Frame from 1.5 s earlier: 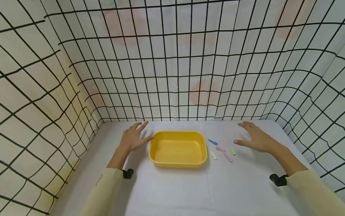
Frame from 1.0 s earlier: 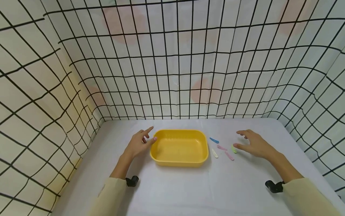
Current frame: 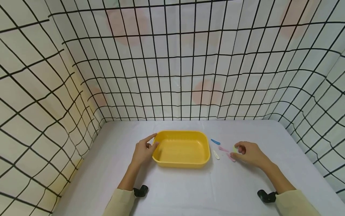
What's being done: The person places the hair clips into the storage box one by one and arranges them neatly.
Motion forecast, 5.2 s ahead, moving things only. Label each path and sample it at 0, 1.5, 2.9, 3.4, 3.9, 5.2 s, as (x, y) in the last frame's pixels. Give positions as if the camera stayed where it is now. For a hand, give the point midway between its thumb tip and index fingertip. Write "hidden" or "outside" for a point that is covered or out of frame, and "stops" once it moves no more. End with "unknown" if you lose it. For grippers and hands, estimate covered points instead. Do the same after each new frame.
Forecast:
light green hair clip: (236, 150) hidden (231, 142) (223, 138) (205, 137) (171, 145)
right hand: (235, 152) (236, 151) (234, 142) (226, 137) (208, 136) (173, 144)

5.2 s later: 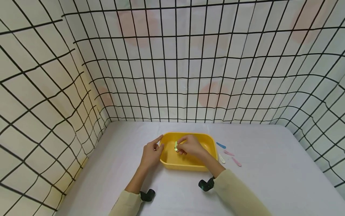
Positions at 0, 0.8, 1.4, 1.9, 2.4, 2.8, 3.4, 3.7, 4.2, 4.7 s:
light green hair clip: (176, 146) (170, 152) stops
right hand: (179, 146) (173, 151) (172, 151) (174, 148) (189, 143) (201, 140) (225, 141) (233, 146) (239, 155) (239, 159)

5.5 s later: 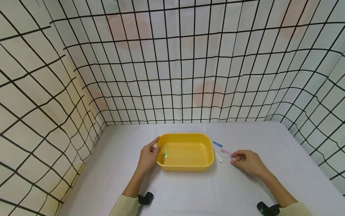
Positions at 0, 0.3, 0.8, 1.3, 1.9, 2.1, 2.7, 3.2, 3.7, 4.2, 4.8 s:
pink hair clip: (233, 159) (234, 158) (234, 157) (232, 154) (224, 146) (221, 144) (205, 143) (193, 144) (182, 146) (174, 150) (171, 153)
right hand: (233, 159) (234, 159) (235, 158) (234, 155) (226, 145) (223, 143) (207, 142) (195, 142) (184, 145) (176, 148) (174, 152)

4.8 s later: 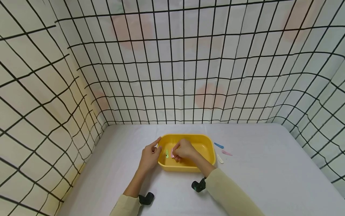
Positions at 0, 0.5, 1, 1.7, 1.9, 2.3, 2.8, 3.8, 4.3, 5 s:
right hand: (176, 153) (175, 154) (175, 154) (181, 150) (185, 147) (196, 144) (211, 143) (222, 154) (222, 158) (221, 159)

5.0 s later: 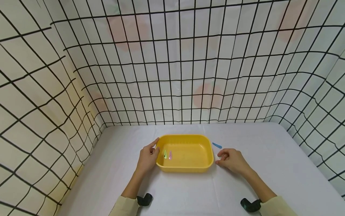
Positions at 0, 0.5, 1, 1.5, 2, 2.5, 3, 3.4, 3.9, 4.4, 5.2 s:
white hair clip: hidden hidden (220, 156) (220, 156) (220, 147) (212, 143) (202, 142) (193, 142) (183, 148) (178, 151) (176, 155)
right hand: (219, 159) (220, 159) (222, 157) (222, 155) (223, 146) (215, 142) (205, 143) (196, 143) (186, 148) (180, 151) (179, 156)

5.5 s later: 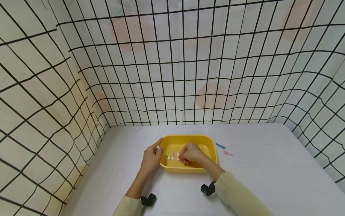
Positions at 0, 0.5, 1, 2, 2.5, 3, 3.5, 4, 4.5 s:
right hand: (182, 158) (182, 156) (188, 151) (212, 142) (225, 146) (230, 153) (230, 151) (229, 154) (232, 153)

